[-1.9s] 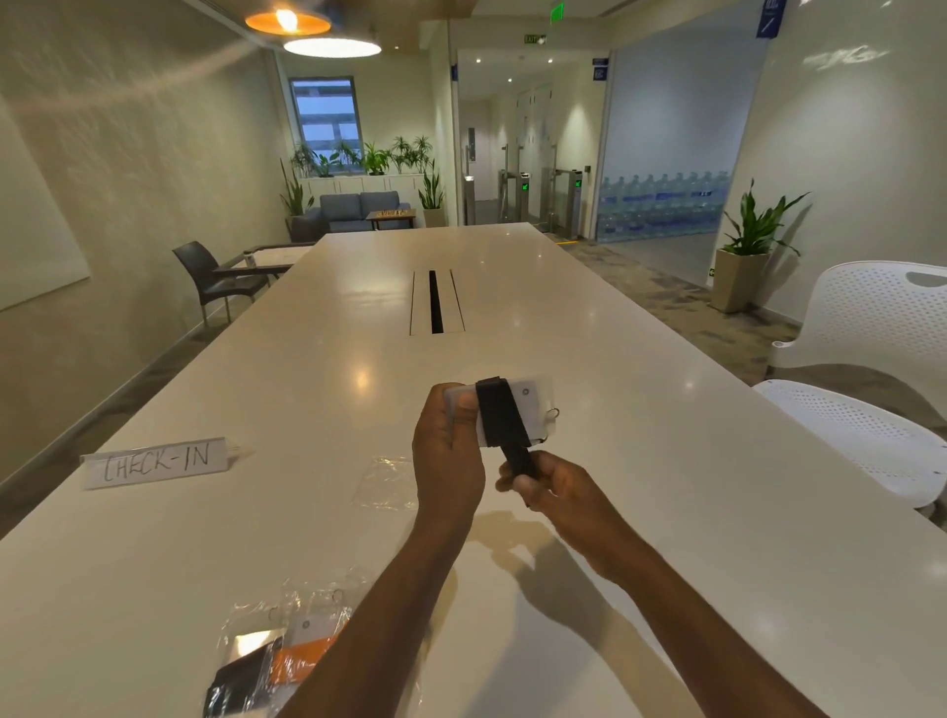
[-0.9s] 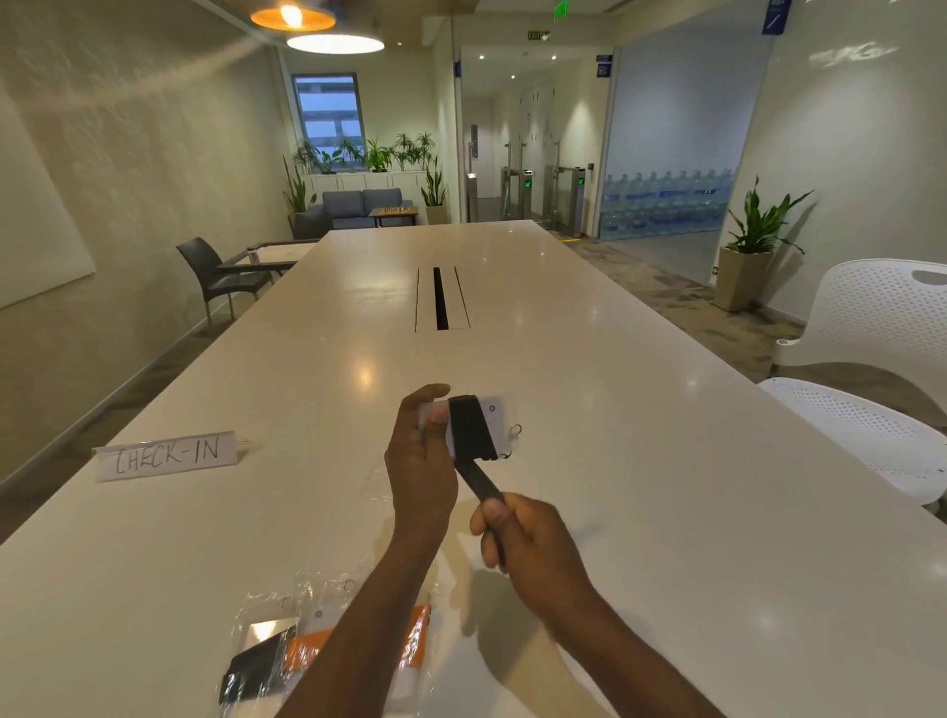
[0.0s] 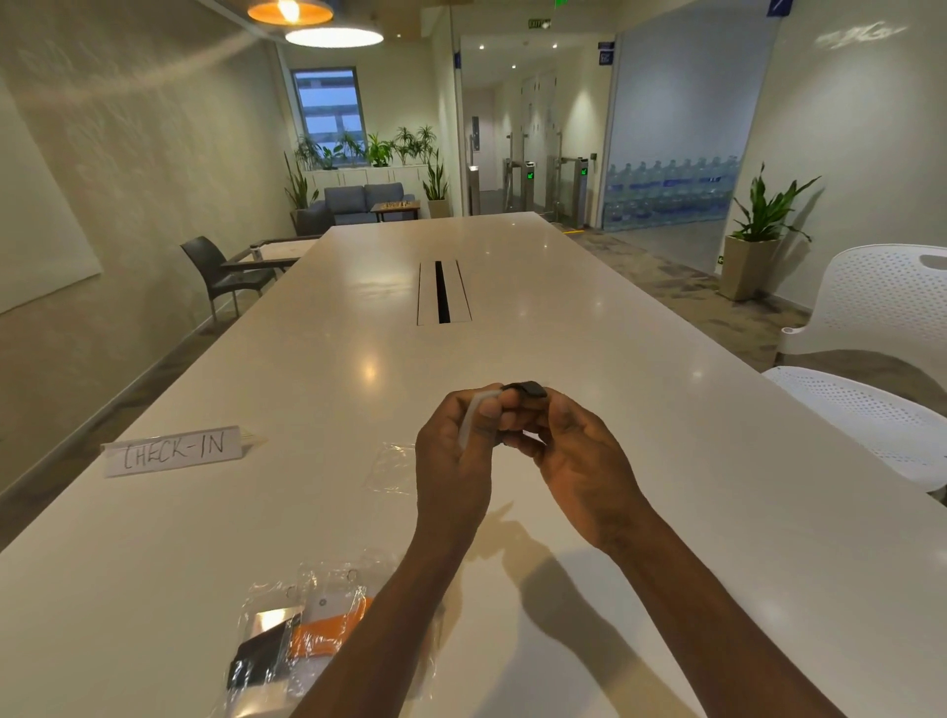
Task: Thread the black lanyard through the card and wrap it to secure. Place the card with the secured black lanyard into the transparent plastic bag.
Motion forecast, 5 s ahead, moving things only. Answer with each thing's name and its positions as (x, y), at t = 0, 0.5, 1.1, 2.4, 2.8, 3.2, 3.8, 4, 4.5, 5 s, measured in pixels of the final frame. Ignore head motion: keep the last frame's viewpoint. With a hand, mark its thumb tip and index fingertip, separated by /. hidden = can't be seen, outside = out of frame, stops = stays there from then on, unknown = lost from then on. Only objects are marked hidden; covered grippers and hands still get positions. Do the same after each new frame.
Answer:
card holder with black lanyard: (500, 412) (561, 448) (591, 499) (603, 503) stops
transparent plastic bag: (392, 468) (392, 468) (392, 468) (392, 468) (392, 468) (419, 469) (428, 456) (437, 458) (494, 458) (489, 453)
left hand: (487, 396)/(506, 393) (583, 458)/(574, 430) (605, 512)/(562, 457) (544, 482)/(530, 461) (476, 484)/(446, 465) (462, 481)/(454, 483) (457, 473)/(464, 472) (472, 471)/(473, 478) (500, 461)/(498, 470) (481, 456)/(471, 453)
right hand: (549, 396)/(506, 391) (580, 424)/(564, 438) (599, 501)/(603, 479) (613, 465)/(608, 461) (610, 438)/(602, 443) (623, 444)/(616, 447) (598, 431)/(590, 427) (547, 448)/(542, 448) (511, 450)/(509, 457) (523, 457)/(523, 452)

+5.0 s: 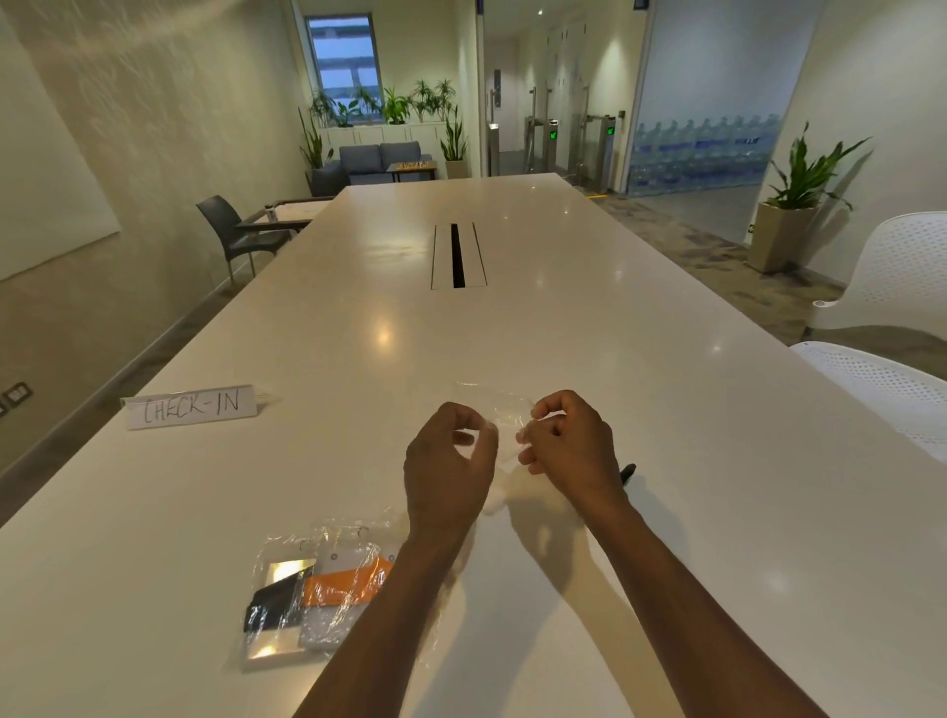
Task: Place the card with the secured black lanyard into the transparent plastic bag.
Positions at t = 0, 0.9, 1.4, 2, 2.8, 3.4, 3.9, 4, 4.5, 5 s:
card holder with black lanyard: (627, 474) (627, 474) (590, 474) (602, 490) (615, 493) (605, 473) (585, 484) (584, 481) (583, 484) (586, 495)
transparent plastic bag: (500, 419) (516, 448) (559, 479) (571, 494) (555, 488) (561, 485) (566, 487) (569, 488) (584, 487) (585, 498)
left hand: (492, 422)/(481, 418) (538, 482)/(512, 423) (577, 518)/(555, 457) (584, 536)/(574, 481) (571, 531)/(550, 460) (578, 525)/(541, 455) (596, 515)/(555, 460) (600, 515)/(558, 460) (591, 515)/(568, 447) (602, 513)/(590, 437)
right hand: (535, 424)/(535, 419) (618, 421)/(607, 416) (640, 474)/(630, 461) (612, 498)/(603, 430) (620, 504)/(619, 456) (608, 477)/(617, 448) (578, 489)/(595, 461) (571, 488)/(590, 460) (593, 473)/(599, 478) (589, 478)/(581, 490)

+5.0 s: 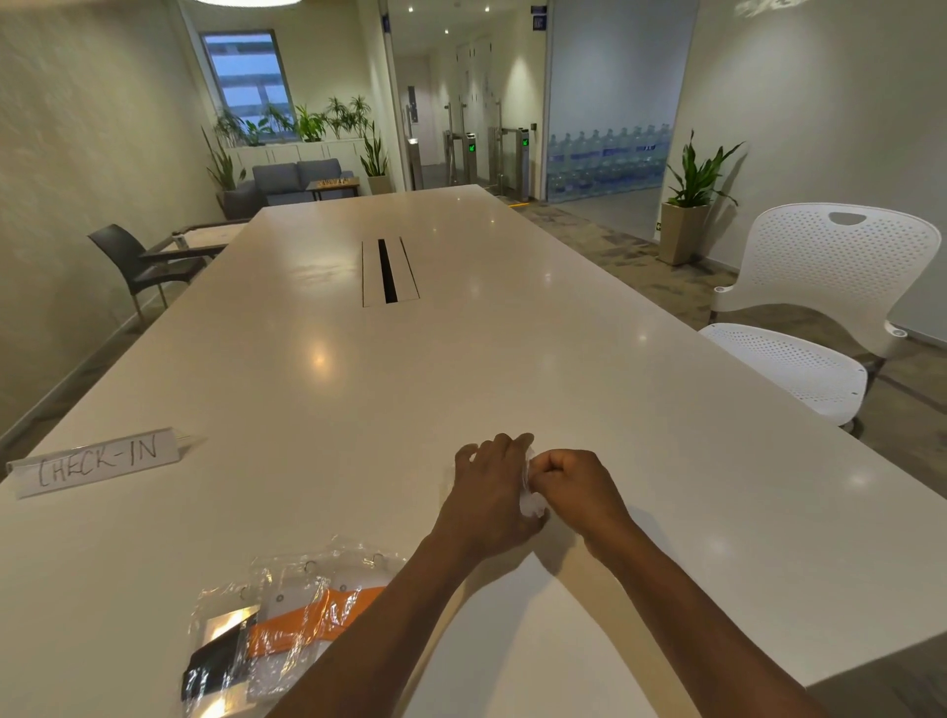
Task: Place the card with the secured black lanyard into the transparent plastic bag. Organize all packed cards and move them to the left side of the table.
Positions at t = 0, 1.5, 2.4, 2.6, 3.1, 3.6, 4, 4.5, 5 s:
card holder with black lanyard: (530, 491) (530, 486) (507, 487) (506, 492) (502, 496) (434, 540) (384, 593) (397, 610) (392, 608)
transparent plastic bag: (530, 494) (529, 485) (506, 485) (506, 490) (502, 495) (434, 539) (384, 592) (396, 606) (391, 605)
left hand: (549, 506)/(530, 434) (486, 442)/(488, 448) (486, 437)/(488, 443) (489, 439)/(492, 443) (474, 441)/(479, 448) (404, 475)/(406, 490) (367, 513)/(361, 533) (256, 580)/(209, 559) (258, 619)/(223, 651)
right hand: (533, 474)/(526, 487) (548, 426)/(562, 403) (533, 429)/(533, 431) (530, 441)/(532, 446) (528, 439)/(532, 453) (457, 483)/(458, 483) (416, 537)/(422, 524) (404, 562)/(438, 510) (381, 609)/(425, 546)

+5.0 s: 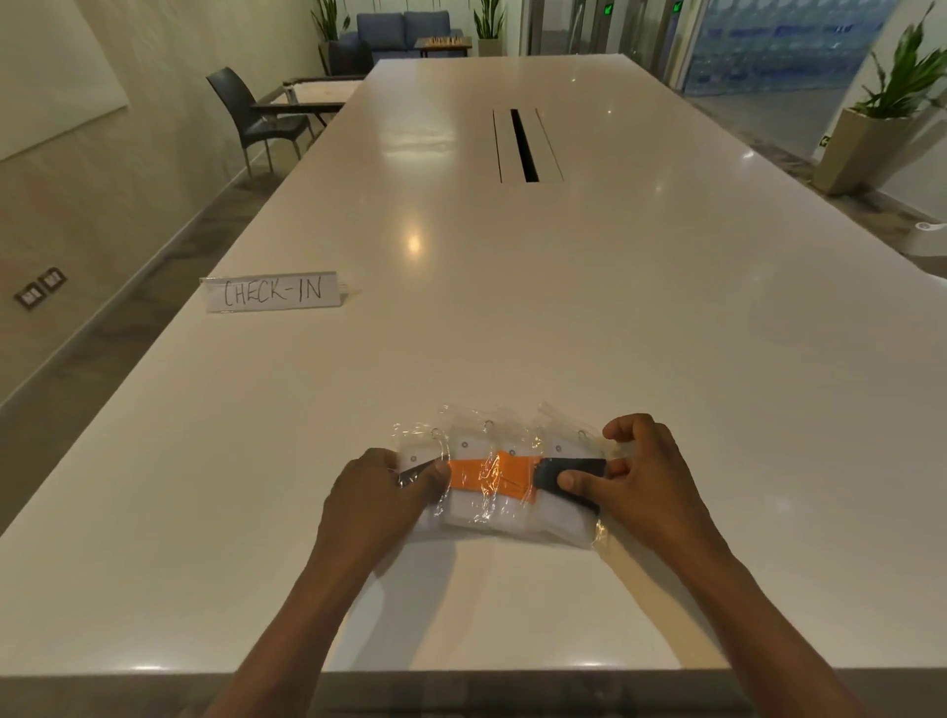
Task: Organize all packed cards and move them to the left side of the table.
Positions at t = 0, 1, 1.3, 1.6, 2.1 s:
card holder with black lanyard: (567, 481) (502, 445) (413, 410) (300, 387) (274, 355)
transparent plastic bag: (567, 478) (502, 445) (413, 410) (300, 387) (274, 355)
bunch of bagged cards with orange and black lanyards: (468, 477) (430, 444) (350, 413) (249, 395) (233, 362)
left hand: (448, 460)/(413, 479) (465, 452)/(413, 407) (355, 418)/(321, 382) (251, 400)/(221, 374) (220, 358)/(188, 325)
right hand: (559, 479)/(603, 433) (491, 444)/(506, 395) (395, 410)/(417, 366) (289, 391)/(313, 355) (271, 353)/(289, 330)

